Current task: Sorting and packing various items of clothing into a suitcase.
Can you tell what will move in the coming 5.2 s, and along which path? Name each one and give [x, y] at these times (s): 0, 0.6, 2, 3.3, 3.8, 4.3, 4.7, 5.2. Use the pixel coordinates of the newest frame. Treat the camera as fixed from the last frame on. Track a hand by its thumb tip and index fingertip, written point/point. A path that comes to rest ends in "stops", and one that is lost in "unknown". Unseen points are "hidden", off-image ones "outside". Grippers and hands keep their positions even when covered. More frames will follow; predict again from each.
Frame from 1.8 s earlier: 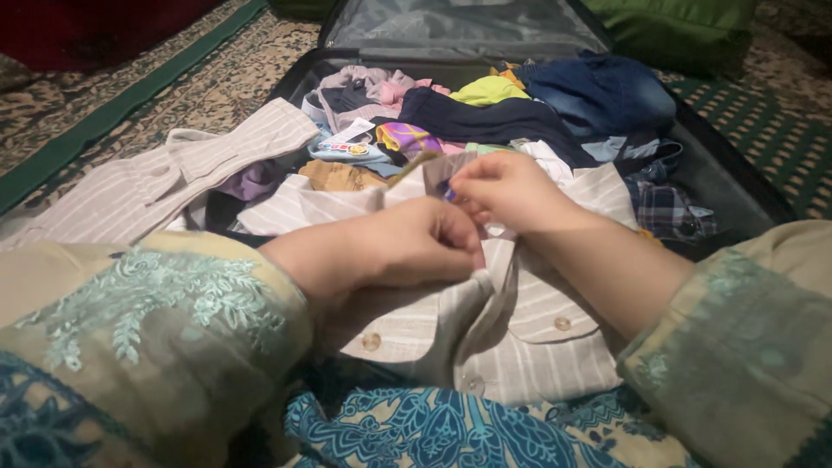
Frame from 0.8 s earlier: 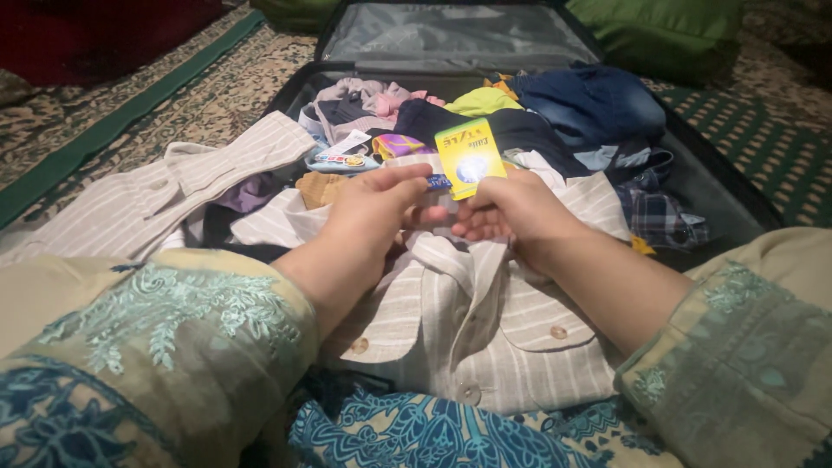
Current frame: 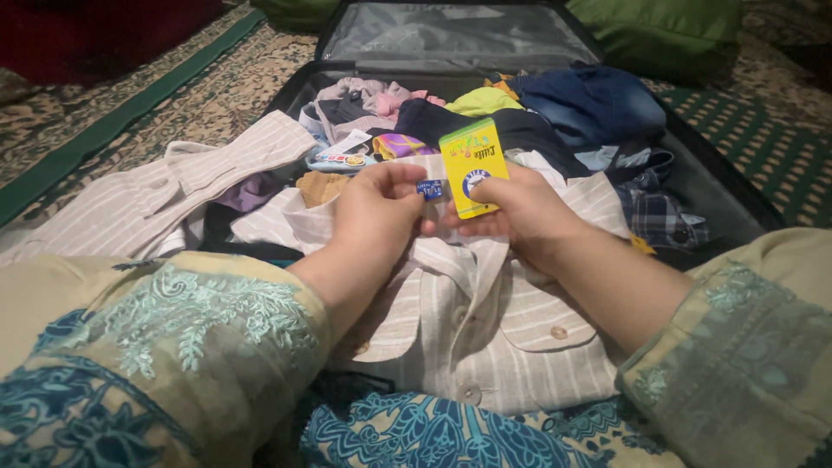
left hand: [421, 197]/[419, 176] [424, 199]/[421, 176] [424, 170]/[436, 167] [421, 174]/[436, 184] stops
right hand: [475, 192]/[455, 176] [460, 211]/[452, 176] [455, 184]/[457, 187] [446, 202]/[440, 203] [448, 204]/[442, 204] [448, 204]/[442, 203] [447, 205]/[442, 204] [451, 198]/[445, 200]

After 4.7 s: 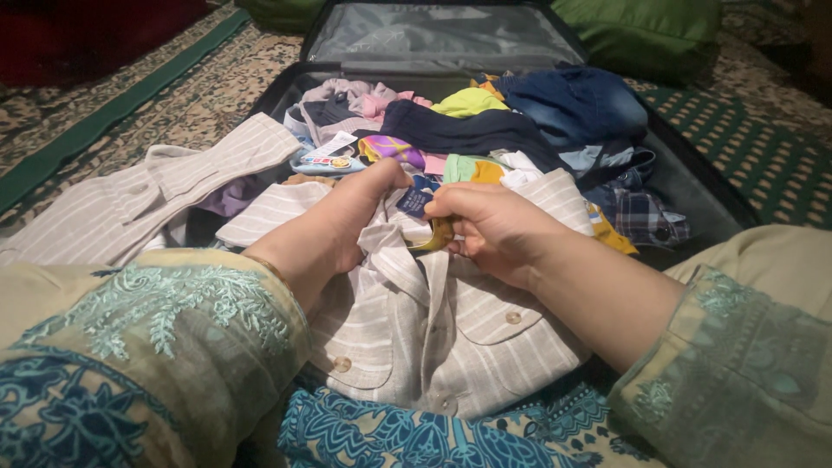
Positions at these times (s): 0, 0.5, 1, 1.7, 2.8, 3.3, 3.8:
beige striped jacket with yellow tag: [432, 302] [430, 303] [447, 304] [445, 306] [441, 302] [439, 289] [422, 280]
left hand: [408, 178]/[425, 190] [405, 177]/[422, 186] [409, 180]/[418, 186] [411, 187]/[422, 186] [407, 185]/[419, 188] [375, 167]/[390, 172] [320, 138]/[309, 143]
right hand: [430, 205]/[425, 204] [435, 198]/[429, 201] [459, 179]/[455, 183] [460, 175]/[449, 175] [455, 178]/[446, 182] [478, 168]/[468, 152] [508, 162]/[516, 130]

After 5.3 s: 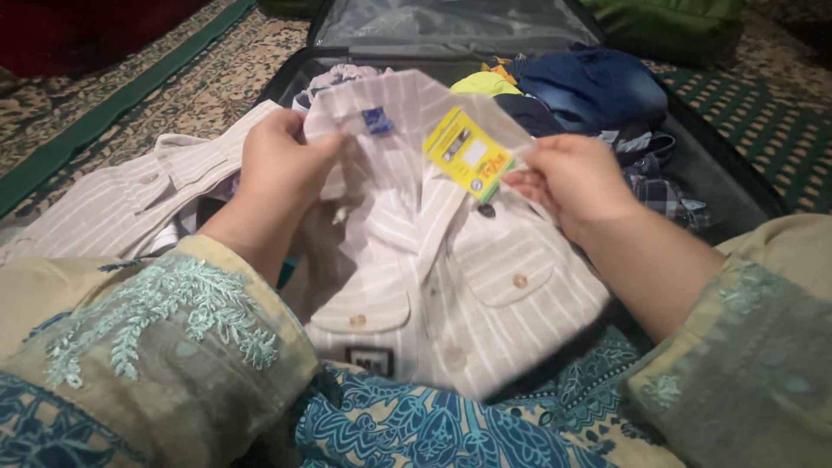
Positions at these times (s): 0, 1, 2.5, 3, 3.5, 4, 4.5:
beige striped jacket with yellow tag: [435, 247] [433, 219] [174, 139] [222, 106] [151, 97] [58, 147] [68, 164]
beige striped trousers: [146, 185] [146, 185] [146, 185] [146, 185] [221, 103] [199, 119] [168, 141]
left hand: [345, 137]/[327, 135] [438, 250]/[442, 249] [301, 142]/[278, 155] [318, 187]/[256, 161] [203, 96]/[158, 91] [182, 130]/[131, 112] [294, 142]/[273, 120]
right hand: [528, 154]/[521, 154] [513, 160]/[499, 145] [423, 236]/[430, 179] [422, 229]/[426, 193] [421, 235]/[425, 207] [423, 236]/[427, 215] [428, 233]/[426, 213]

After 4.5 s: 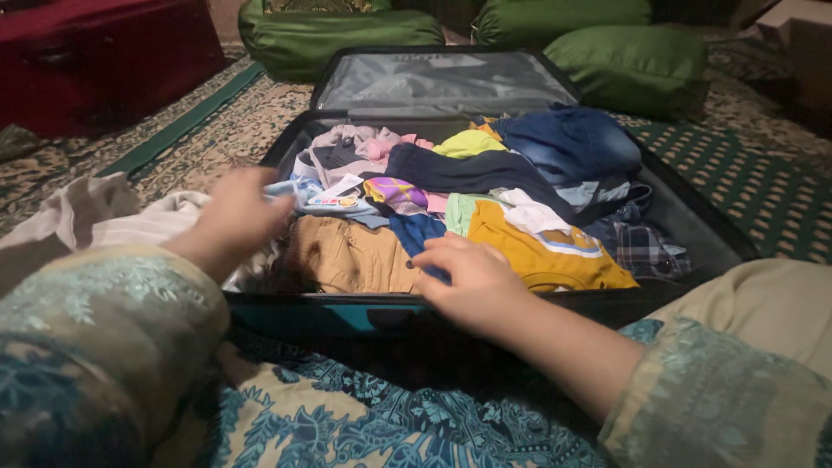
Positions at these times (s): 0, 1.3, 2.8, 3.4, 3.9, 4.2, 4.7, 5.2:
small white garment: [530, 213] [452, 215] [409, 259] [417, 245] [418, 215] [423, 224] [421, 242] [412, 189]
left hand: [293, 198]/[274, 178] [403, 247]/[414, 240] [404, 222]/[414, 218] [384, 207]/[413, 208] [341, 179]/[341, 156] [338, 184]/[349, 158] [360, 221]/[355, 208] [347, 166]/[361, 166]
right hand: [420, 284]/[419, 263] [433, 277]/[419, 248] [475, 203]/[473, 215] [472, 205]/[451, 206] [509, 174]/[496, 164] [509, 183]/[502, 160] [487, 229]/[490, 215] [486, 201]/[474, 166]

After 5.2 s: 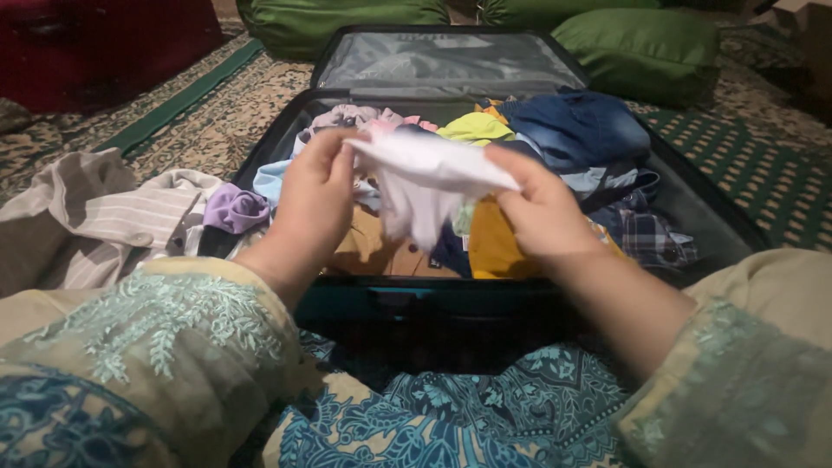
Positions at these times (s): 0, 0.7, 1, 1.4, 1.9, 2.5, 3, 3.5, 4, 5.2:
small white garment: [422, 175] [435, 204] [427, 241] [412, 241] [297, 173] [148, 162] [197, 174] [196, 196] stops
mustard yellow shirt: [501, 244] [501, 244] [501, 244] [501, 244] [501, 244] [501, 244] [501, 244] [501, 244] [550, 232] [456, 232]
left hand: [354, 151]/[368, 150] [372, 200]/[373, 196] [423, 198]/[416, 209] [402, 228]/[396, 224] [272, 165]/[272, 147] [203, 166]/[153, 153] [291, 184]/[231, 189] [281, 193]/[225, 189] [388, 222]/[381, 199] [442, 243]/[413, 169]
right hand: [497, 190]/[486, 153] [502, 210]/[484, 201] [460, 219]/[449, 224] [441, 238]/[436, 208] [424, 263]/[423, 225] [425, 263]/[421, 239] [428, 267]/[419, 246] [431, 264]/[421, 249] [465, 247]/[471, 227] [471, 237]/[448, 211]

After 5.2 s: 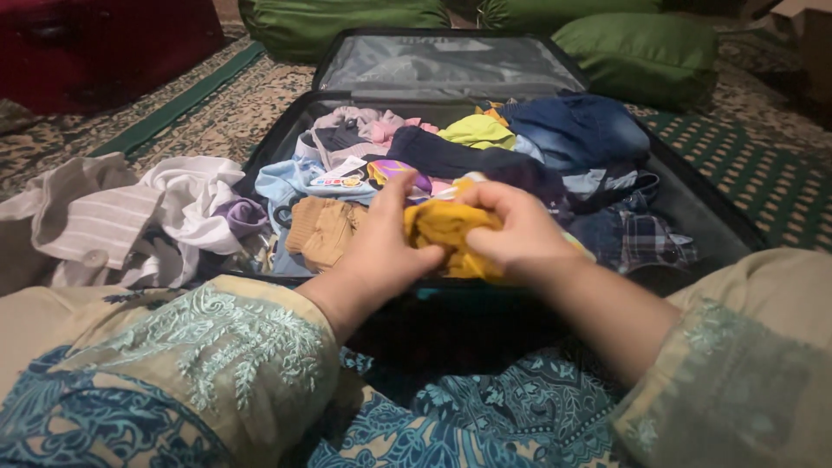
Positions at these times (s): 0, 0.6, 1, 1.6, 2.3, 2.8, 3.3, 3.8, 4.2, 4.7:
mustard yellow shirt: [455, 234] [434, 195] [386, 210] [388, 211] [387, 206] [382, 204] [161, 117] [193, 156] [208, 170] [227, 163]
left hand: [441, 245]/[413, 172] [354, 173]/[364, 195] [358, 196]/[353, 181] [347, 201]/[350, 175] [424, 188]/[384, 161] [370, 189]/[340, 156] [169, 112]/[120, 53] [226, 180]/[218, 175] [211, 199]/[203, 187] [238, 206]/[234, 190]
right hand: [470, 239]/[448, 213] [557, 146]/[553, 135] [450, 245]/[440, 234] [443, 263]/[457, 248] [436, 243]/[420, 186] [446, 224]/[434, 206] [442, 238]/[431, 224] [437, 241]/[425, 232] [437, 245]/[424, 238] [441, 245]/[430, 238]

